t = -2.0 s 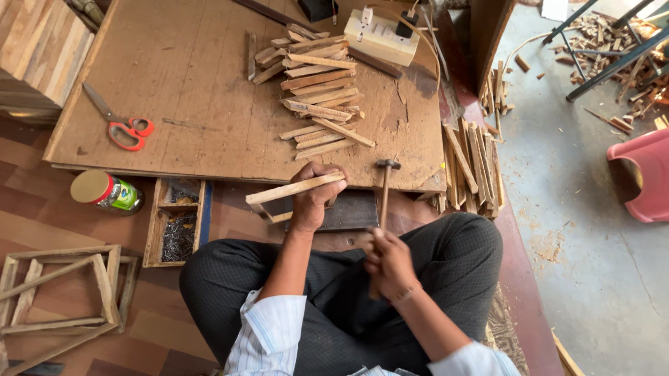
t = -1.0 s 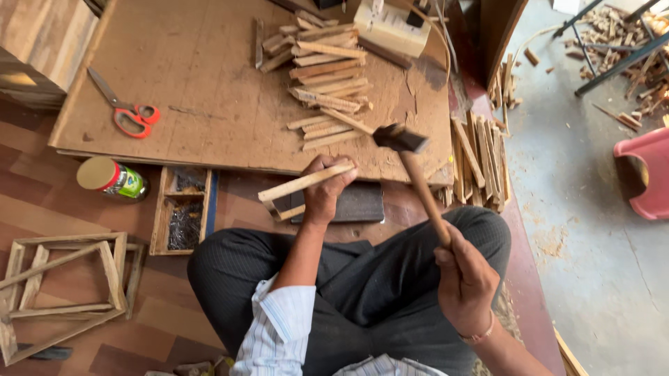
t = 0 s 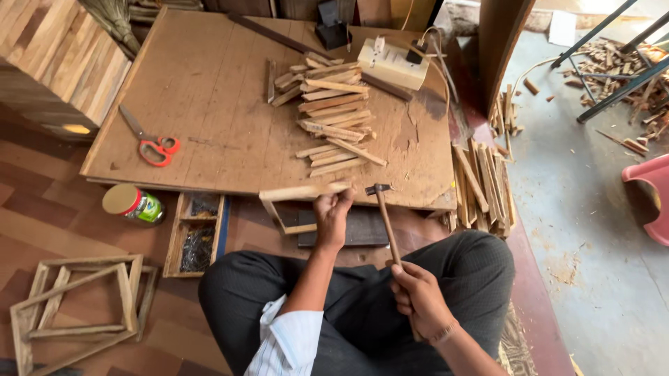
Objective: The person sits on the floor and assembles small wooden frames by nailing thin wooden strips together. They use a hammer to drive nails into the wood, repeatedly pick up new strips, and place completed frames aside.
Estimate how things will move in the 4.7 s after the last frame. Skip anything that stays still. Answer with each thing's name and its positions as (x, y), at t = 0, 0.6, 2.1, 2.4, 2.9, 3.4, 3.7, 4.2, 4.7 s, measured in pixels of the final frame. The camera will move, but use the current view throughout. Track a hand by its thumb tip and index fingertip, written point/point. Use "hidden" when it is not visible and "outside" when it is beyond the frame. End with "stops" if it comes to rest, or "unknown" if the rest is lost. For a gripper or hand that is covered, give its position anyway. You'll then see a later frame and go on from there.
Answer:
small hammer with wooden handle: (393, 245) (389, 238) (375, 254) (375, 254) (375, 254) (375, 254) (375, 254) (375, 254) (384, 249)
rectangular wooden frame: (304, 209) (106, 221) (103, 300) stops
short wooden strip: (356, 151) (356, 151) (341, 166) (322, 147) (308, 201) (302, 212) (300, 212) (302, 213) (305, 209)
long wooden strip: hidden hidden (507, 175) (406, 208) (359, 205) (350, 212) stops
left hand: (350, 190)/(351, 181) (215, 211)/(204, 210) (338, 156)/(345, 149) (336, 169)/(338, 156) (345, 206)/(340, 194) (348, 215)/(345, 201) stops
right hand: (396, 268)/(388, 264) (386, 262)/(380, 252) (522, 177)/(529, 168) (431, 207)/(430, 189) (351, 215)/(356, 205) (349, 217)/(348, 206) (347, 217)/(346, 205) (347, 218)/(347, 208) (379, 253)/(371, 255)

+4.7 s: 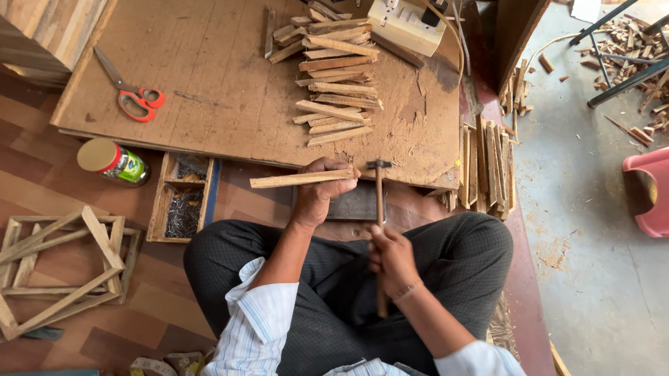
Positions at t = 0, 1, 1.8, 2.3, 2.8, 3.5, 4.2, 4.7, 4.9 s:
small hammer with wooden handle: (379, 225) (425, 210) (401, 215) (371, 214) stops
short wooden strip: (301, 179) (299, 180) (291, 178) (351, 140) (411, 94) stops
long wooden strip: (348, 180) hidden (336, 187) (371, 181) (437, 138) stops
short wooden strip: hidden hidden hidden hidden (332, 111) (327, 117) (324, 153) (305, 173) (302, 176)
long wooden strip: hidden hidden hidden hidden hidden (473, 173) (507, 167) (368, 187) (360, 180)
left hand: (349, 185)/(345, 174) (348, 178)/(343, 174) (338, 171)/(339, 161) (360, 139)/(365, 145) (314, 124)/(321, 104) (313, 122)/(315, 113) (340, 178)/(342, 171) (351, 187)/(351, 175) (347, 183)/(345, 169)
right hand: (375, 229)/(366, 230) (426, 239)/(430, 219) (398, 225)/(389, 220) (366, 217)/(377, 206) (450, 151)/(459, 147) (463, 200)/(474, 201) (524, 182)/(526, 176) (365, 194)/(372, 177) (346, 189)/(350, 176)

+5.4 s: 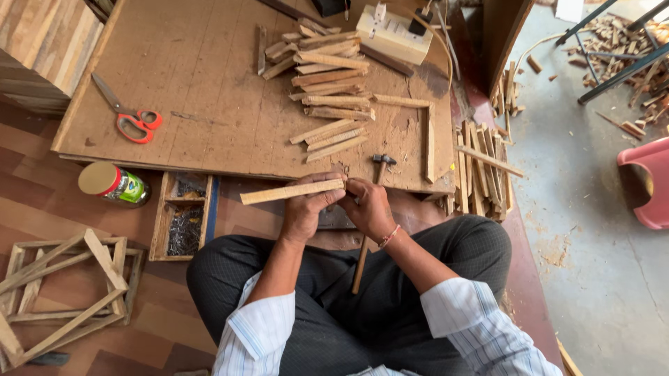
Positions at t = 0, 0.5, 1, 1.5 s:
small hammer with wooden handle: (369, 222) (369, 222) (369, 222) (396, 205)
right hand: (339, 197)/(342, 191) (334, 200)/(334, 187) (335, 203)/(341, 187) (394, 235)/(389, 229)

